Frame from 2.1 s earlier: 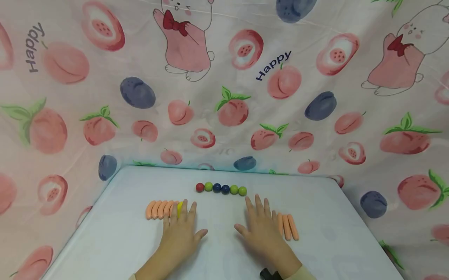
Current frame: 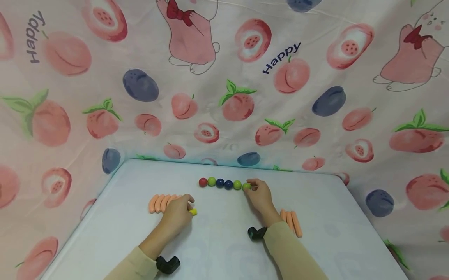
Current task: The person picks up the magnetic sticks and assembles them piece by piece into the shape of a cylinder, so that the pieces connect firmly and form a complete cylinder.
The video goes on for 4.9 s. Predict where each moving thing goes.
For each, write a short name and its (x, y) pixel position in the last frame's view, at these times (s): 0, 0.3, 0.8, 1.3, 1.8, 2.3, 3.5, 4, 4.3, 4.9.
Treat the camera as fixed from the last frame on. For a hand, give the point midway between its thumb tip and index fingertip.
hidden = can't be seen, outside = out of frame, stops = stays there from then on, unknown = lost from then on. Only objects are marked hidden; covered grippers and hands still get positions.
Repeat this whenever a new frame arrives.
yellow curved magnetic stick: (192, 212) (195, 213) (201, 220) (206, 224) (209, 224) (210, 224) (209, 232) (214, 230) stops
green magnetic ball: (246, 187) (247, 188) (241, 197) (229, 207) (223, 214) (222, 214) (216, 215) (211, 214) (208, 213) (206, 218)
left hand: (193, 207) (197, 209) (205, 212) (212, 218) (216, 218) (215, 218) (218, 210) (215, 210) (213, 211) (200, 205)
right hand: (246, 185) (247, 187) (242, 195) (230, 205) (224, 212) (222, 213) (222, 215) (224, 216) (223, 223) (223, 227)

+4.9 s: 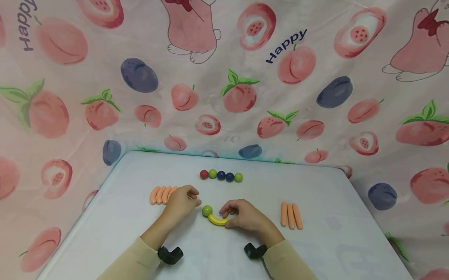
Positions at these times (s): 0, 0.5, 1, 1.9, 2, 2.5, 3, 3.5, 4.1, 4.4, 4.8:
peach curved magnetic stick: (179, 192) (179, 190) (184, 194) (201, 200) (203, 199) (206, 202) stops
green magnetic ball: (239, 177) (239, 177) (239, 177) (239, 177) (239, 177) (239, 177) (239, 177) (239, 177) (238, 177) (236, 184) (228, 192)
left hand: (201, 198) (182, 186) (186, 191) (201, 199) (203, 200) (207, 203) stops
right hand: (224, 219) (224, 221) (225, 221) (225, 222) (225, 222) (225, 222) (224, 220) (239, 191) (240, 178) (237, 184) (229, 191)

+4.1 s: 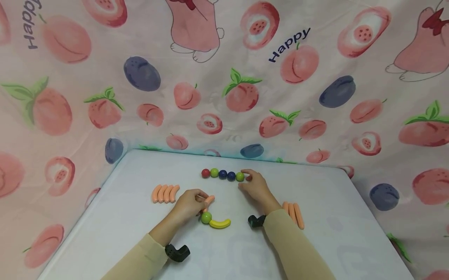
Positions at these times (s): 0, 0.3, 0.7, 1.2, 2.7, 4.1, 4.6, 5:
yellow curved magnetic stick: (220, 225) (220, 225) (220, 225) (220, 225) (221, 226) (231, 206) stops
green magnetic ball: (206, 218) (206, 218) (206, 218) (206, 218) (205, 226) (225, 218) (226, 219) (229, 217)
peach curved magnetic stick: (208, 201) (208, 201) (208, 201) (208, 201) (200, 214) (212, 217) (212, 218) (215, 220)
green magnetic ball: (240, 177) (238, 183) (229, 191) (221, 197) (209, 200) (205, 203) (205, 204) (205, 207)
right hand: (241, 178) (239, 183) (231, 190) (221, 195) (224, 197) (230, 203) stops

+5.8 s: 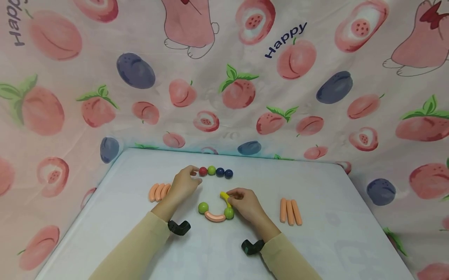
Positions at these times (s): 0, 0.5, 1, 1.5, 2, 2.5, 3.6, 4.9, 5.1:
red magnetic ball: (203, 171) (203, 172) (206, 183) (212, 190) (216, 192) stops
peach curved magnetic stick: (170, 191) (170, 191) (170, 191) (170, 191) (170, 191) (170, 191) (169, 192) (182, 198) (185, 196)
left hand: (202, 174) (207, 171) (209, 182) (215, 189) (218, 192) (212, 191) (179, 182) (190, 195) (193, 193)

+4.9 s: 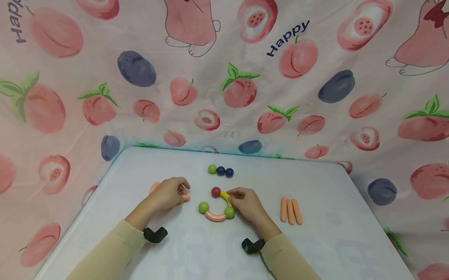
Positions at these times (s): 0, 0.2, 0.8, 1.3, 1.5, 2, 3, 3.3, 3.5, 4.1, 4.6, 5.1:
peach curved magnetic stick: (182, 197) (186, 194) (193, 193) (198, 192) (201, 192) (203, 195) stops
left hand: (191, 194) (194, 191) (201, 188) (206, 187) (208, 188) (210, 190) (210, 194) (207, 196) stops
right hand: (229, 195) (229, 195) (229, 195) (229, 196) (229, 196) (229, 196) (229, 195) (229, 194) (232, 194) (258, 197) (281, 200) (284, 202)

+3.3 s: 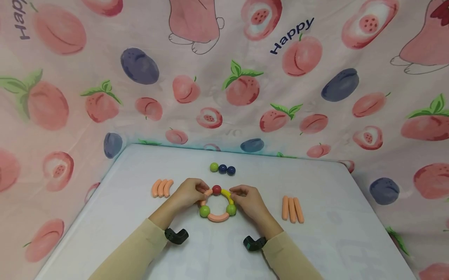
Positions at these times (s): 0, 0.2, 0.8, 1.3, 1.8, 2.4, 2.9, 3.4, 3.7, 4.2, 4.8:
peach straight magnetic stick: (286, 208) (286, 208) (286, 208) (286, 208) (284, 207) (273, 204) (260, 196) (237, 189) (229, 185) (222, 181) (218, 181)
right hand: (231, 193) (234, 192) (260, 195) (283, 198) (286, 200) (274, 201) (259, 192) (238, 186) (230, 182) (222, 180) (218, 180)

